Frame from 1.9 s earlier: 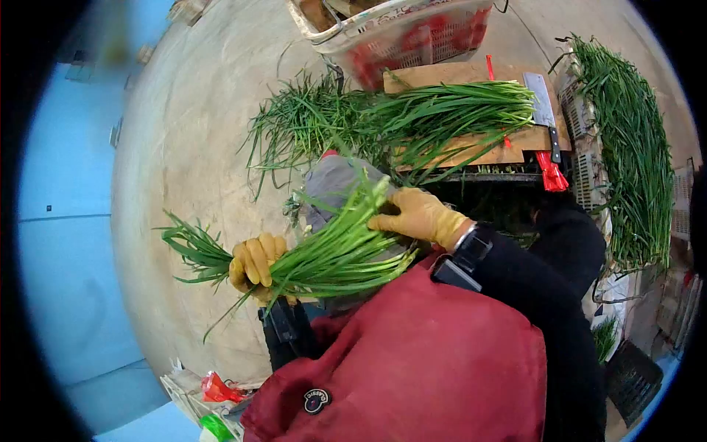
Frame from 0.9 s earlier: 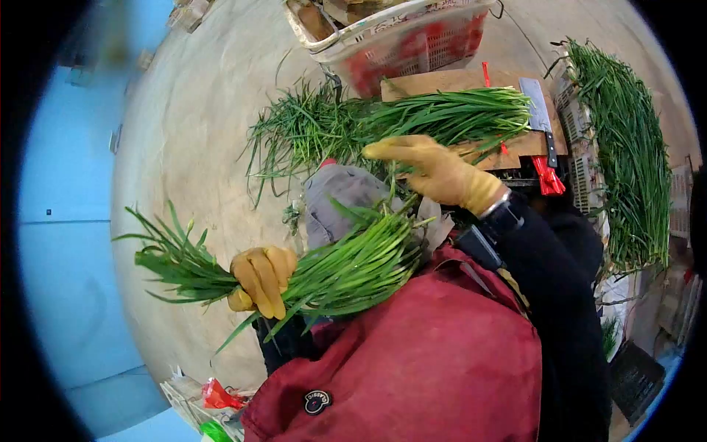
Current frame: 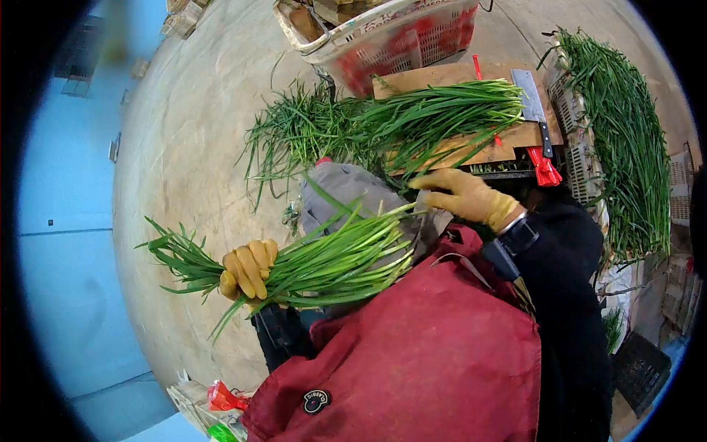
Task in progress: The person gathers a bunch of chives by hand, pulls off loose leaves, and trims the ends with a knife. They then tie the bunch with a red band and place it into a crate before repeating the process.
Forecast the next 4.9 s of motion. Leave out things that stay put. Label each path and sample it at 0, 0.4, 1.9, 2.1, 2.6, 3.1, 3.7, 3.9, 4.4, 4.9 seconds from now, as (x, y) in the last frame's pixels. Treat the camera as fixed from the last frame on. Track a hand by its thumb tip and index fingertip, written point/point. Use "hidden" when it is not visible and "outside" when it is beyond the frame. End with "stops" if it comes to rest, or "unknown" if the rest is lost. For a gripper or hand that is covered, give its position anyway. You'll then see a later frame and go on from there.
bunch of green chives: (309, 269) (305, 274) (285, 277) (292, 269) (302, 268) (291, 271) (283, 278) (291, 267) (284, 257) (241, 265)
left hand: (227, 277)/(245, 292) (231, 295)/(250, 307) (222, 284)/(240, 292) (230, 269)/(245, 279) (246, 269)/(249, 262) (252, 271)/(252, 264) (224, 275)/(237, 280) (221, 273)/(235, 272) (221, 267)/(233, 265) (171, 270)/(198, 272)
right hand: (426, 202)/(416, 186) (374, 210)/(381, 206) (380, 232)/(357, 225) (411, 211)/(391, 204) (450, 97)/(429, 89) (227, 281)/(197, 266) (377, 250)/(362, 221) (442, 221)/(440, 221) (375, 254)/(344, 206) (405, 244)/(398, 260)

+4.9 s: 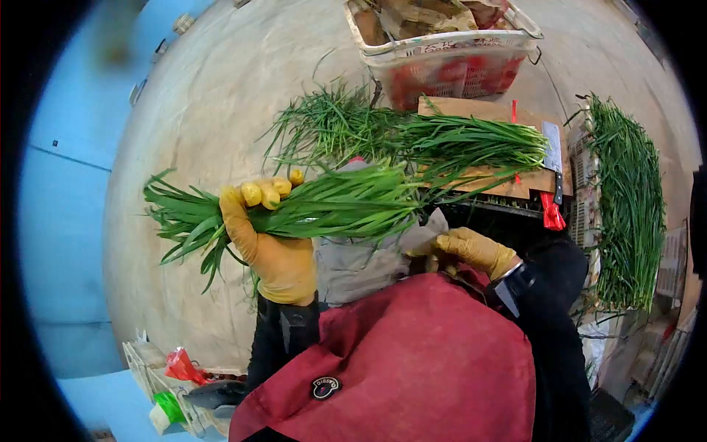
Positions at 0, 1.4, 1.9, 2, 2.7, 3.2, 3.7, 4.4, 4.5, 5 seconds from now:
bunch of green chives: (304, 210) (413, 228) (424, 223) (429, 223) (428, 222) (426, 217) (438, 208) (456, 205) (461, 205) (455, 200)
left hand: (221, 194)/(253, 204) (257, 246)/(276, 226) (324, 263)/(328, 254) (320, 267)/(325, 261) (291, 247)/(297, 243) (316, 252)/(322, 236) (297, 259)/(303, 254) (334, 267)/(336, 256) (332, 271)/(335, 259) (383, 234)/(371, 233)
right hand: (436, 241)/(422, 256) (522, 184)/(506, 170) (532, 190)/(518, 174) (535, 190)/(520, 173) (536, 188)/(522, 172) (536, 187)/(525, 174) (548, 189)/(534, 177) (567, 191)/(554, 174) (563, 189)/(552, 175) (554, 177)/(541, 163)

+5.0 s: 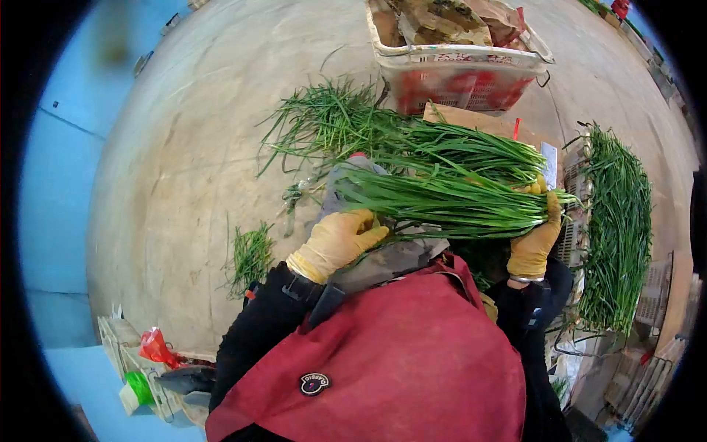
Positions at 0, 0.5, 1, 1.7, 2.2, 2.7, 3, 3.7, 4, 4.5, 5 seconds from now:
bunch of green chives: (455, 206) (449, 208) (451, 205) (460, 207) (500, 217) (546, 213) (545, 218) (556, 245) (568, 237) (560, 246) (557, 241)
left hand: (383, 230)/(370, 228) (363, 236)/(375, 229) (381, 251)/(387, 250) (276, 181)/(291, 191) (327, 73)/(299, 34) (628, 199)/(644, 161) (605, 197)/(598, 191) outside (619, 160)/(615, 175) (611, 180)/(611, 181) (602, 183)/(604, 184)
right hand: (552, 195)/(541, 179) (547, 192)/(537, 179) (547, 191)/(535, 175) (562, 201)/(552, 186) (586, 217)/(575, 195) (564, 195)/(569, 170) (551, 196)/(554, 172) (582, 221)/(584, 210) (573, 216)/(579, 188) (572, 215)/(575, 199) (578, 214)/(576, 199)

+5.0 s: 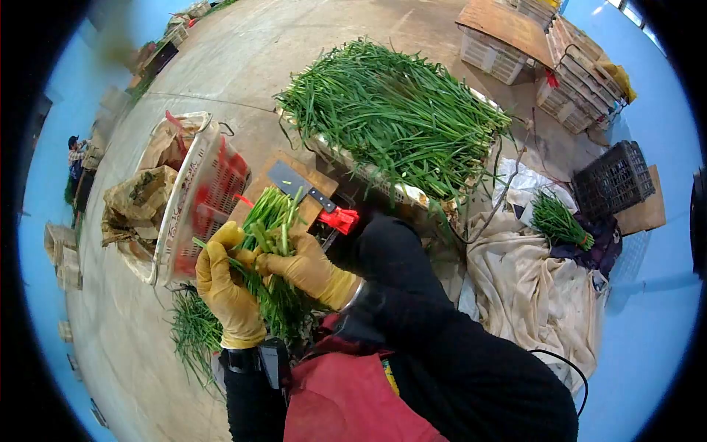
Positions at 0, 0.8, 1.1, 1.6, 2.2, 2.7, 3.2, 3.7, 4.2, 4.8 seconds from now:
bunch of green chives: (281, 293) (279, 324) (277, 315) (270, 316) (247, 371) (250, 368) (251, 373) (258, 354) (241, 337) (255, 388)
left hand: (215, 251)/(227, 231) (264, 244)/(274, 233) (217, 245)/(232, 235) (230, 275)/(196, 220) (241, 372)/(273, 355) (238, 361)/(279, 345) (233, 356)/(272, 343) (261, 362)/(272, 345) (266, 385)/(260, 376) (277, 426)/(266, 411)
right hand: (259, 263)/(255, 246) (250, 303)/(238, 265) (249, 296)/(240, 267) (239, 280)/(232, 267) (226, 308)/(218, 288) (208, 284)/(203, 294) (238, 274)/(233, 271) (239, 295)/(232, 291) (241, 275)/(236, 263) (286, 307)/(287, 307)

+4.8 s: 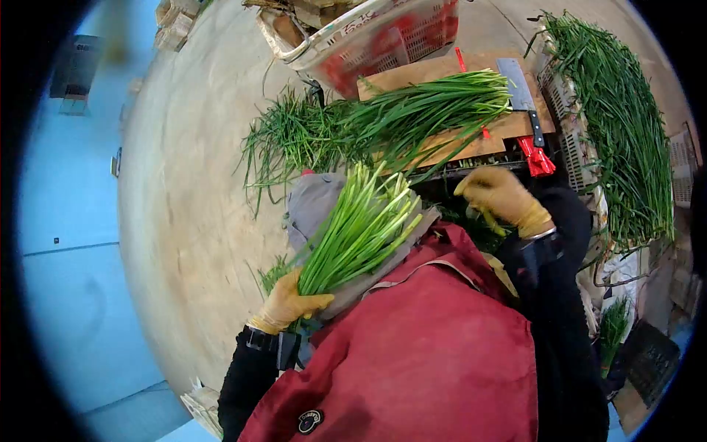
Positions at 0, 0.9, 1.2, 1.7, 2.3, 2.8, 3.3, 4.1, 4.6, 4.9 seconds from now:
bunch of green chives: (340, 243) (350, 249) (351, 252) (350, 252) (346, 250) stops
right hand: (465, 194)/(461, 194) (434, 180)/(433, 179) (396, 223)/(393, 202) (407, 215)/(408, 206) (400, 235)/(414, 228) (453, 211)/(450, 189) (408, 210)/(400, 195) (444, 188)/(452, 190) (400, 202)/(398, 209) (406, 207)/(403, 211)

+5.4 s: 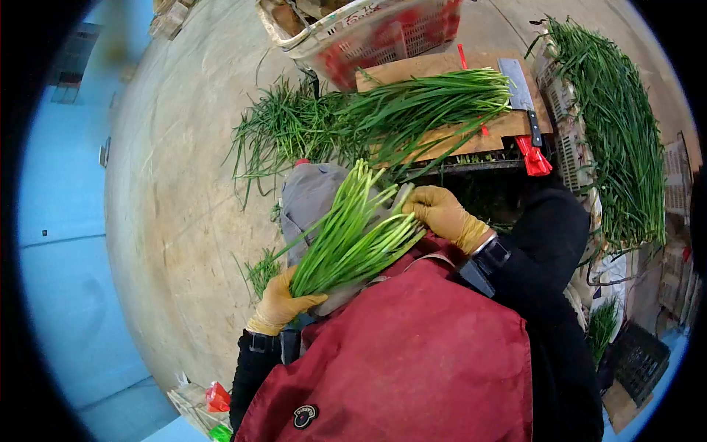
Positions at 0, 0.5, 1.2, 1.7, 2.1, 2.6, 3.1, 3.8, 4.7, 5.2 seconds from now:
bunch of green chives: (340, 243) (333, 240) (327, 231) (325, 232) (326, 232) (327, 231) (334, 239) (369, 247) (400, 238) (393, 236)
left hand: (325, 298)/(318, 274) (316, 295)/(312, 275) (306, 282)/(314, 267) (313, 282)/(317, 269) (312, 283)/(316, 271) (310, 282)/(315, 271) (325, 299)/(310, 252) (331, 323)/(336, 274) (421, 241)/(430, 201) (414, 239)/(419, 212)
right hand: (404, 210)/(401, 210) (457, 206)/(449, 195) (396, 209)/(396, 222) (381, 217)/(384, 230) (373, 213)/(374, 226) (450, 197)/(458, 196) (376, 207)/(363, 201) (417, 178)/(383, 165) (434, 169)/(408, 161) (448, 175)/(451, 157)

